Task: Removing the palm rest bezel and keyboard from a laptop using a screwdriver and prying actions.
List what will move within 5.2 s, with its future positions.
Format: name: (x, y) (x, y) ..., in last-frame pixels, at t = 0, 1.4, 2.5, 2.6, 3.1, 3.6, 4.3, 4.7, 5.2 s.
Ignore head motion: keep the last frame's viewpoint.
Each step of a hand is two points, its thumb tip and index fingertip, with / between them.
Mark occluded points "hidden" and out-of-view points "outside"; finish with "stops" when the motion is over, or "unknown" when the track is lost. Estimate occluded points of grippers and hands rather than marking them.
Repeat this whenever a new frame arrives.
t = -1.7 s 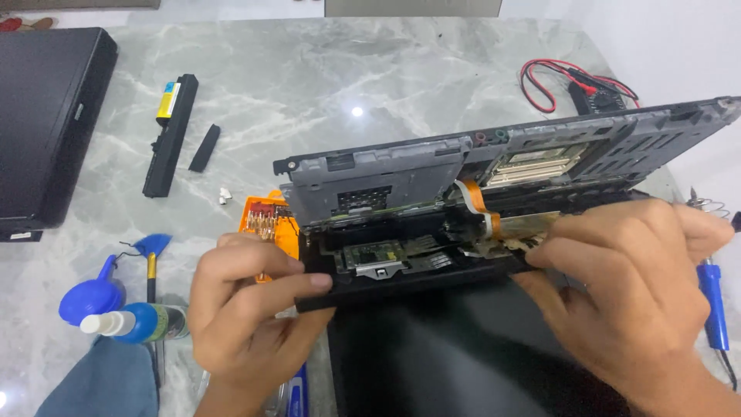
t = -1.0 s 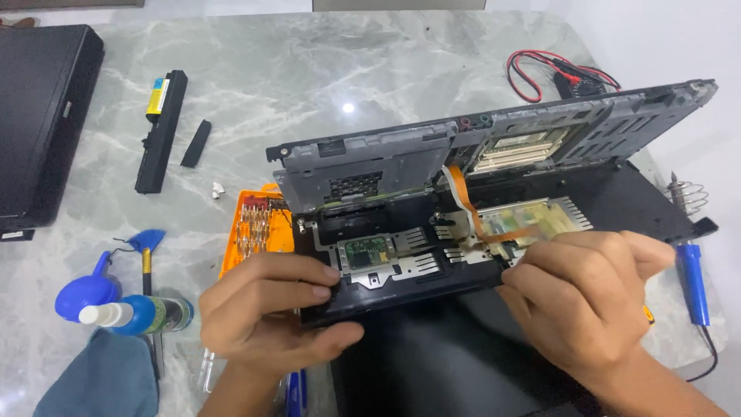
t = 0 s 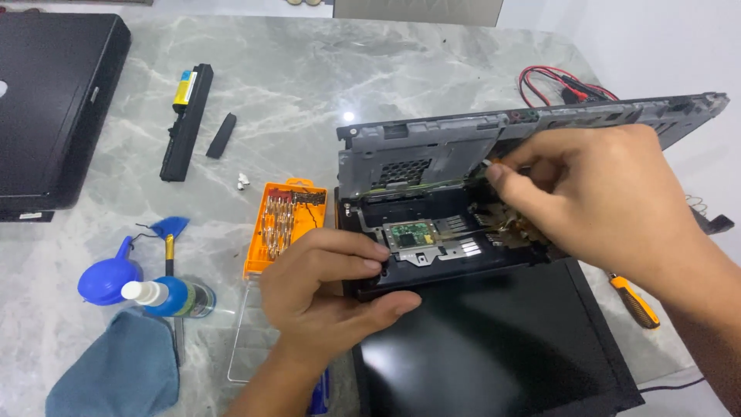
black palm rest bezel: (496, 229) (500, 238) (490, 240) (494, 241) (514, 239) (506, 255) (609, 343) (576, 363) (539, 349)
left hand: (418, 296)/(368, 272) (414, 289)/(371, 272) (372, 221)/(349, 164) (373, 228)/(345, 165) (388, 223)/(377, 195) (358, 217)/(387, 228) (446, 342)/(426, 321) (444, 405)/(424, 395) (361, 370)/(361, 326)
right hand: (493, 173)/(507, 184) (489, 175)/(503, 170) (503, 213)/(524, 214) (505, 205)/(529, 212) (515, 216)/(545, 225) (537, 234)/(571, 241) outside outside/(721, 303) (669, 357)/(671, 317)

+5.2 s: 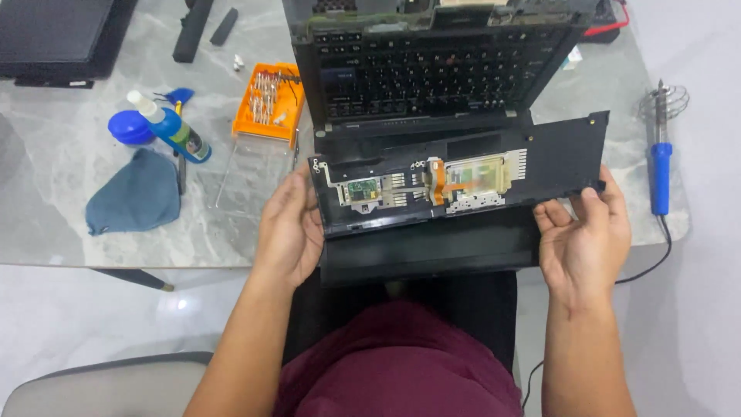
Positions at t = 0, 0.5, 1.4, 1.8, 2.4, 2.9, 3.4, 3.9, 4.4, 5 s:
black palm rest bezel: (461, 177) (457, 182) (453, 195) (444, 193) (235, 153) outside outside outside outside outside
left hand: (307, 181)/(314, 156) (296, 182)/(313, 185) (275, 184)/(292, 139) (265, 190)/(275, 151) (93, 267)/(152, 236) outside (38, 204)/outside (65, 209)/(27, 192) (77, 209)/(50, 190) (80, 210)/(56, 193)
right hand: (582, 190)/(594, 161) (582, 187)/(599, 166) (629, 190)/(604, 158) (618, 179)/(595, 149) (486, 85)/(414, 23) (96, 41)/(110, 9) outside (270, 24)/(274, 19) (238, 5)/outside (195, 6)/outside

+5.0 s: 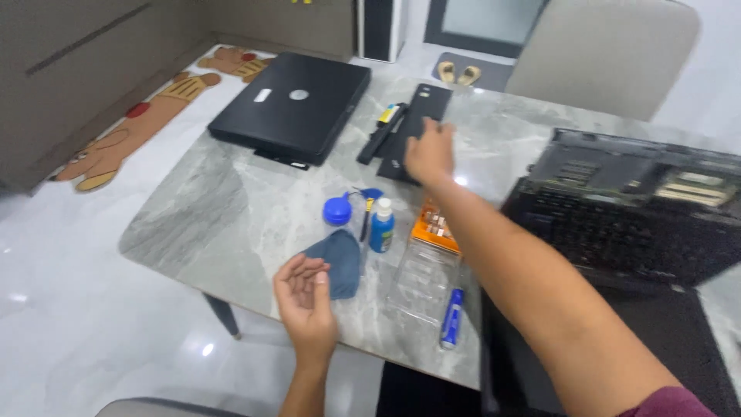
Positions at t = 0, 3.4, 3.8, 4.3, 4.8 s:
black palm rest bezel: (417, 130) (573, 201) stops
open black ThinkPad laptop: (614, 255) (663, 303) (679, 307) (677, 300) (671, 299)
left hand: (319, 275)/(306, 256) (541, 313)/(522, 286) (579, 359)/(547, 303) (584, 407)/(593, 302) (580, 402)/(591, 306)

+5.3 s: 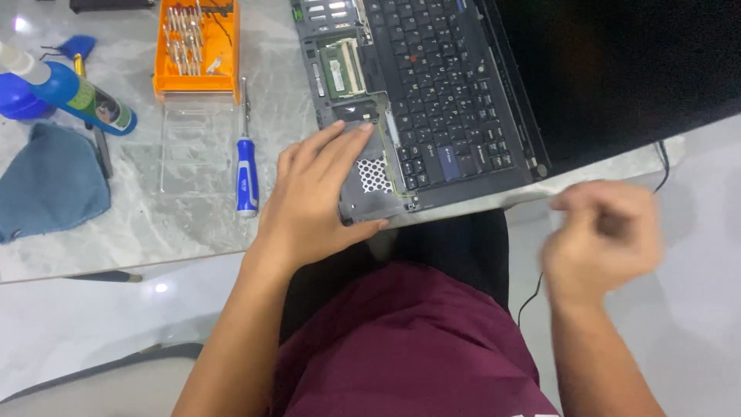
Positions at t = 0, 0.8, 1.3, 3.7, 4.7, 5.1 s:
open black ThinkPad laptop: (475, 64) (482, 66) (488, 52) (415, 9) (418, 23) (418, 23)
orange and black screwdriver: hidden hidden hidden hidden (609, 116) (595, 104)
left hand: (385, 226)/(369, 131) (437, 217)/(430, 134) (436, 163)/(405, 66) (317, 159)/(287, 119) (229, 203)/(211, 168) (132, 199)/(75, 149)
right hand: (558, 185)/(557, 195) (512, 196)/(600, 146) (596, 169)/(636, 140) unknown

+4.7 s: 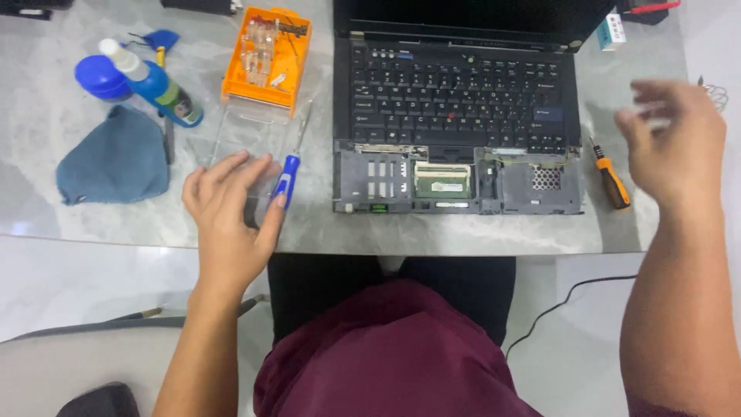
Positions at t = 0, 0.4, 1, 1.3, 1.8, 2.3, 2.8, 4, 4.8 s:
orange and black screwdriver: (610, 177) (601, 162) (606, 148) (609, 140) (666, 126) (647, 122) (640, 130) (289, 152) (300, 163)
blue-handled screwdriver: (286, 180) (286, 180) (286, 180) (286, 180) (286, 180) (286, 180) (286, 180) (270, 168) (657, 128)
left hand: (283, 195)/(274, 163) (212, 179)/(177, 132) (184, 161)/(141, 155) (101, 151)/(74, 150) (137, 160)/(99, 137) (140, 158)/(114, 140) (133, 159)/(103, 140) (258, 200)/(248, 187) (517, 232)/(524, 196)
right hand: (632, 109)/(640, 86) (599, 172)/(605, 147) (562, 142)/(560, 119) (600, 152)/(612, 119) (679, 129)/(732, 97) (651, 129)/(694, 96) (640, 146)/(670, 135) (287, 205)/(288, 196) (633, 125)/(724, 115)

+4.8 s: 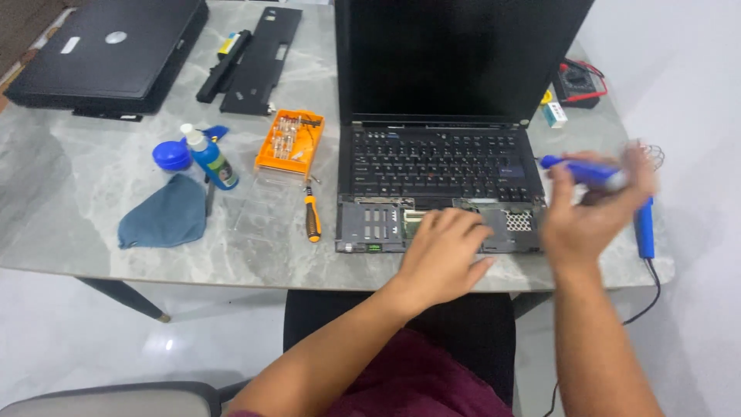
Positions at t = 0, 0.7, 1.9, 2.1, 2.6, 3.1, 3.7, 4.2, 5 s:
blue-handled screwdriver: (582, 171) (612, 149) (573, 155) (574, 151) (579, 144) (587, 162) (588, 152) (594, 152) (582, 161)
left hand: (488, 259)/(490, 229) (554, 252)/(539, 208) (554, 252)/(544, 206) (554, 252)/(543, 206) (556, 250)/(545, 204) (552, 248)/(543, 202) stops
right hand: (550, 164)/(599, 148) (607, 144)/(655, 110) (586, 134)/(606, 126) (598, 135)/(602, 122) (597, 134)/(611, 118) (613, 127)/(629, 133) (589, 135)/(612, 123) (627, 124)/(623, 121) (598, 131)/(616, 130)

